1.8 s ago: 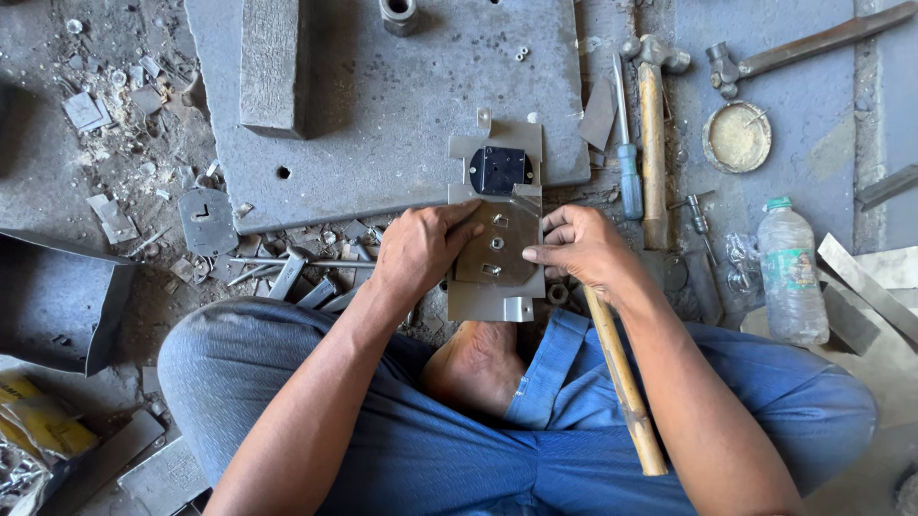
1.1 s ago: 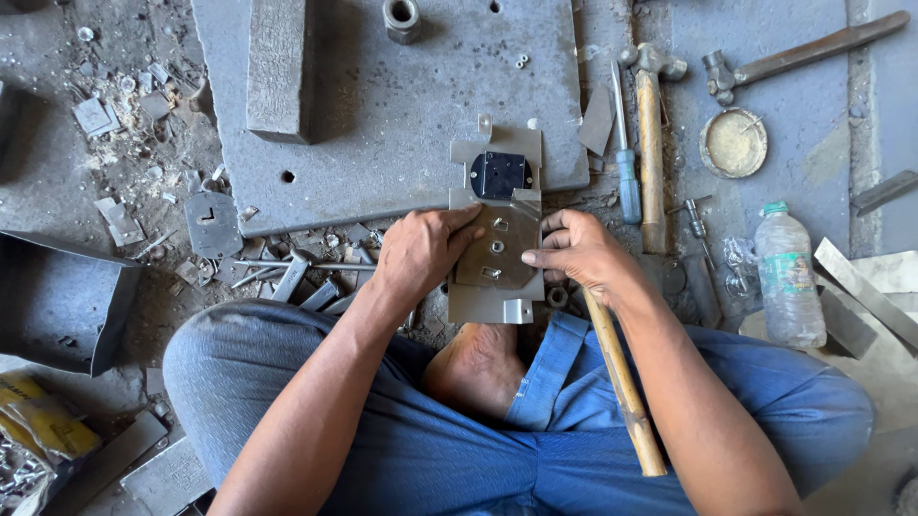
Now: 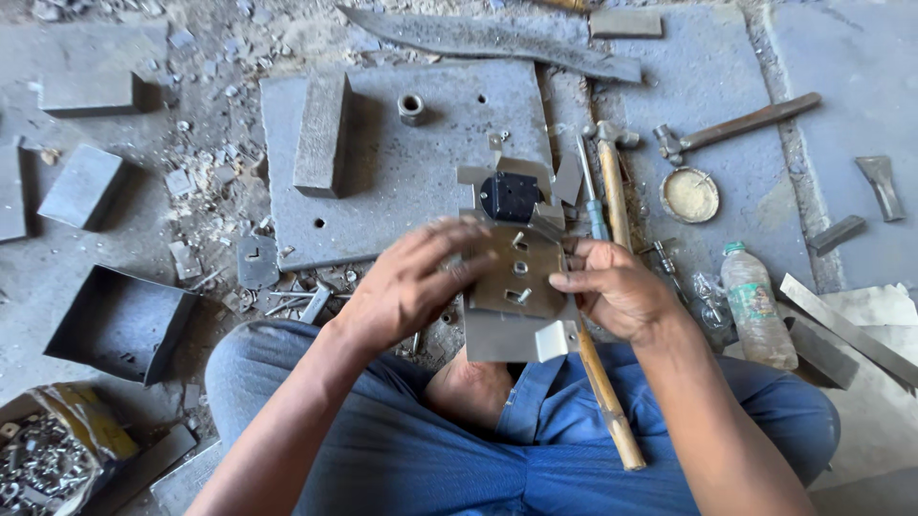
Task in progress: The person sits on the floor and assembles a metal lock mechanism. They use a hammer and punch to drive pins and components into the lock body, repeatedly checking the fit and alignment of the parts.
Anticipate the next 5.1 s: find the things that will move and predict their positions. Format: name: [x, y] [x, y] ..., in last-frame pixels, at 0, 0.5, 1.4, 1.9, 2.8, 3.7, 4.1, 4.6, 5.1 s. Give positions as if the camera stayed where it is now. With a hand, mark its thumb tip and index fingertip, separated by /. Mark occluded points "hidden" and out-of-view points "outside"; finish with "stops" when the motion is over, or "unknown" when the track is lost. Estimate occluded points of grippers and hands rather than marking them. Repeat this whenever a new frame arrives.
steel lock base plate with black block: [516, 258] [565, 315] [581, 250] [586, 253] [627, 281] [645, 314] [631, 306] [612, 297] [614, 313]
slotted metal latch plate with bent tab: [518, 267] [569, 315] hidden hidden hidden hidden hidden hidden hidden
left hand: [460, 281]/[492, 253] [504, 339]/[534, 309] [532, 228]/[527, 225] [543, 234]/[517, 244] [610, 280]/[597, 284] [624, 296]/[581, 316] [609, 287]/[557, 307] [588, 273]/[575, 286] [596, 292]/[590, 295]
right hand: [558, 279]/[540, 251] [628, 333]/[588, 295] [706, 284]/[688, 276] [694, 286]/[669, 278] [654, 271]/[644, 257] [686, 328]/[653, 291] [653, 326]/[646, 284] [630, 258]/[599, 236] [663, 280]/[648, 250]

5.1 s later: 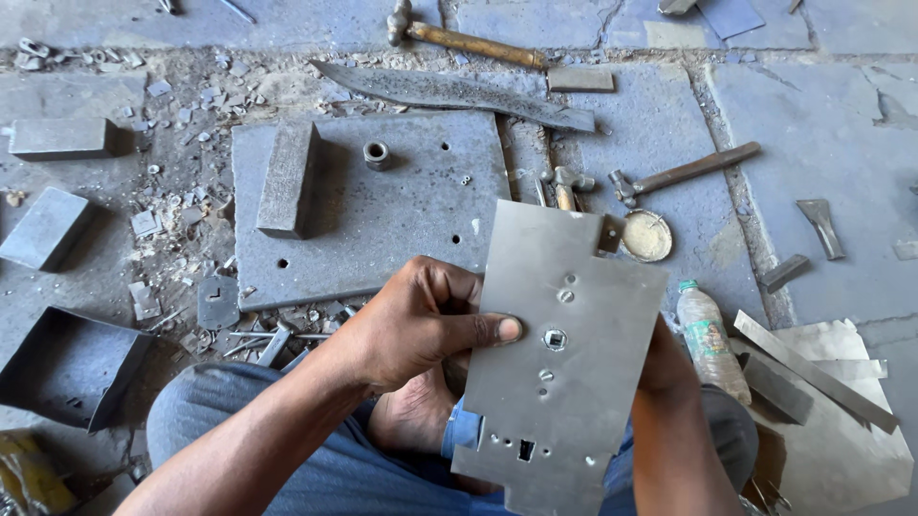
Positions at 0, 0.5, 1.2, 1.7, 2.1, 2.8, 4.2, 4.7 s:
steel lock base plate with black block: [556, 355] [568, 370] [589, 398] [563, 364] [505, 274] [379, 195] [363, 207] [360, 204]
blue-handled screwdriver: hidden hidden hidden hidden [575, 283] [563, 259] [412, 245] [380, 232]
left hand: [514, 332]/[512, 335] [526, 352]/[531, 350] [542, 384]/[531, 390] [515, 345]/[521, 345] [464, 265]/[457, 275] [347, 205]/[351, 206] [341, 209]/[339, 222] [342, 209]/[337, 225]
right hand: [613, 324]/[598, 295] [604, 352]/[614, 302] [608, 360]/[605, 326] [588, 322]/[580, 302] [582, 266]/[574, 245] [567, 288]/[588, 277] [439, 280]/[421, 243] [401, 266]/[393, 233]

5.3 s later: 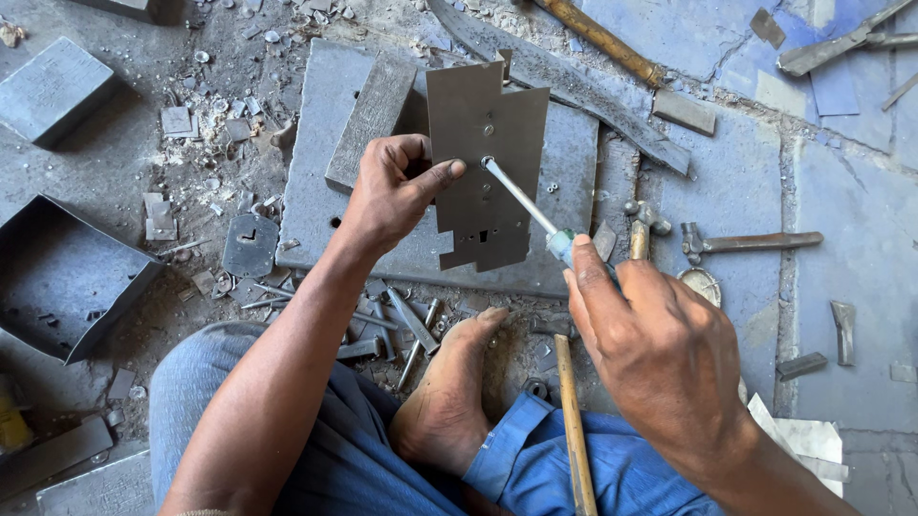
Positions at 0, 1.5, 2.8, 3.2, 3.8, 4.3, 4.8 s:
steel lock base plate with black block: [485, 166] [468, 162] [481, 270] [466, 266] stops
slotted metal latch plate with bent tab: hidden hidden [494, 276] [472, 281] stops
blue-handled screwdriver: [554, 234] [622, 251] [601, 254] stops
left hand: [462, 167]/[439, 187] [442, 160]/[440, 168] [447, 301]/[472, 284] [430, 300]/[452, 287] [426, 277]/[461, 259] [459, 332]/[437, 246] [459, 330]/[440, 249]
right hand: [570, 287]/[577, 246] [620, 268]/[629, 273] [533, 274]/[528, 250] [506, 286]/[514, 267] [503, 286]/[506, 264] [498, 288]/[500, 259] [503, 283]/[508, 259]

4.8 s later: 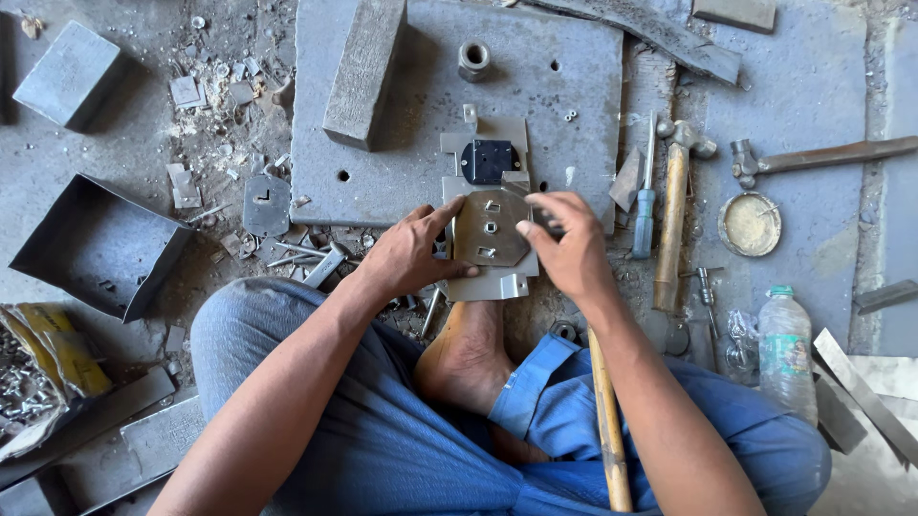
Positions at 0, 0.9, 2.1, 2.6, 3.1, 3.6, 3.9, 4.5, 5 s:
steel lock base plate with black block: [488, 212] [487, 206] [491, 214] [522, 210] [561, 215] stops
slotted metal latch plate with bent tab: [491, 226] [484, 230] [487, 224] [529, 212] [548, 188] [629, 236] [654, 231] [632, 168] [662, 213]
thin grease applicator stick: hidden hidden hidden hidden [803, 199] [755, 199] [748, 196] [756, 200] [872, 147]
left hand: [476, 277]/[455, 196] [477, 279]/[456, 196] [480, 204]/[484, 219] [522, 218]/[507, 226] [531, 188]/[516, 186] [605, 228]/[635, 210] [628, 218]/[666, 203] [601, 153]/[634, 144] [639, 227]/[678, 224]
right hand: [525, 228]/[529, 202] [493, 234]/[488, 224] [506, 241]/[493, 228] [550, 250]/[541, 227] [794, 196]/[802, 196] [751, 192]/[756, 194] [747, 195]/[752, 197] [752, 200]/[759, 206] [894, 156]/[883, 161]

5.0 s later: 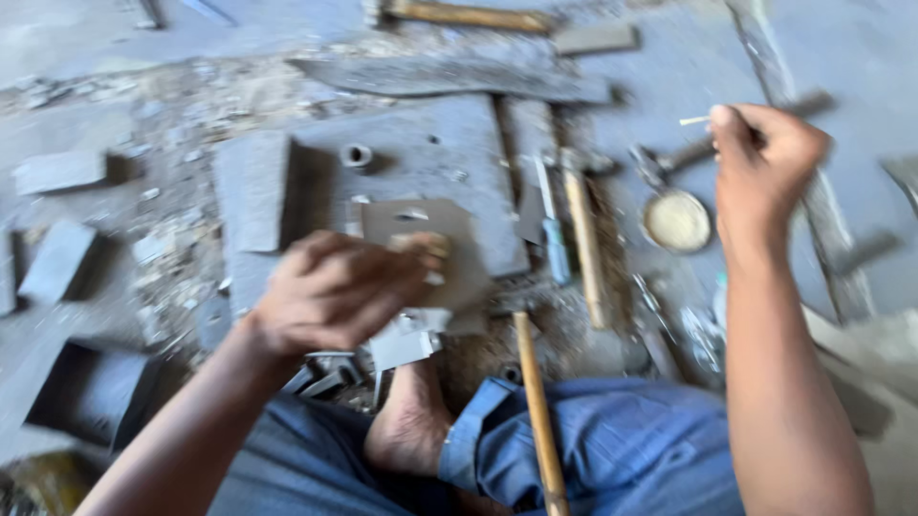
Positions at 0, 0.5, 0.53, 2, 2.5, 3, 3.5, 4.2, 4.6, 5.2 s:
slotted metal latch plate with bent tab: [427, 261] [446, 325] [446, 326] [427, 300] [430, 308] [433, 330] [432, 328] [430, 323] [421, 307] [300, 208]
thin grease applicator stick: [696, 120] [449, 294] [447, 299] [453, 305] [451, 315] [462, 329] [474, 313] [470, 320] [475, 304] [713, 218]
left hand: [423, 278]/[432, 268] [423, 347]/[454, 335] [422, 349]/[454, 337] [404, 340]/[435, 316] [406, 346]/[441, 325] [411, 371]/[443, 348] [401, 362]/[436, 342] [402, 362]/[438, 335] [397, 339]/[429, 314] [282, 216]/[284, 202]
right hand: [718, 121]/[715, 128] [471, 287]/[464, 283] [468, 291]/[462, 286] [465, 305]/[468, 291] [464, 308]/[478, 296] [484, 340]/[467, 328] [492, 316]/[485, 305] [490, 321]/[481, 310] [499, 302]/[487, 293] [723, 222]/[716, 214]

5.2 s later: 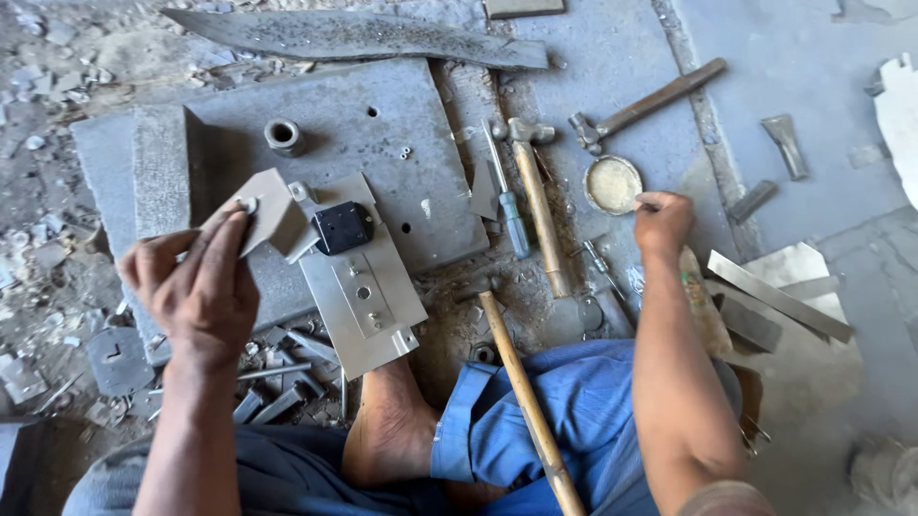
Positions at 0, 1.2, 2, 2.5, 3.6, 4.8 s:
steel lock base plate with black block: [356, 278] [356, 296] [377, 99] stops
slotted metal latch plate with bent tab: [264, 215] [114, 203] [90, 225] [70, 246] [325, 245] [318, 226]
long rough steel block: [166, 172] [166, 172] [166, 172] [183, 192] [256, 235] [256, 235]
left hand: [242, 226]/[241, 208] [94, 224]/[105, 218] [62, 240]/[79, 237] [49, 260]/[63, 254] [289, 260]/[278, 239] [147, 200]/[127, 186]
right hand: [644, 203]/[638, 197] [434, 372]/[419, 357] [402, 170]/[392, 154] [187, 220]/[225, 141] [353, 181]/[346, 203] [346, 359]/[349, 344]

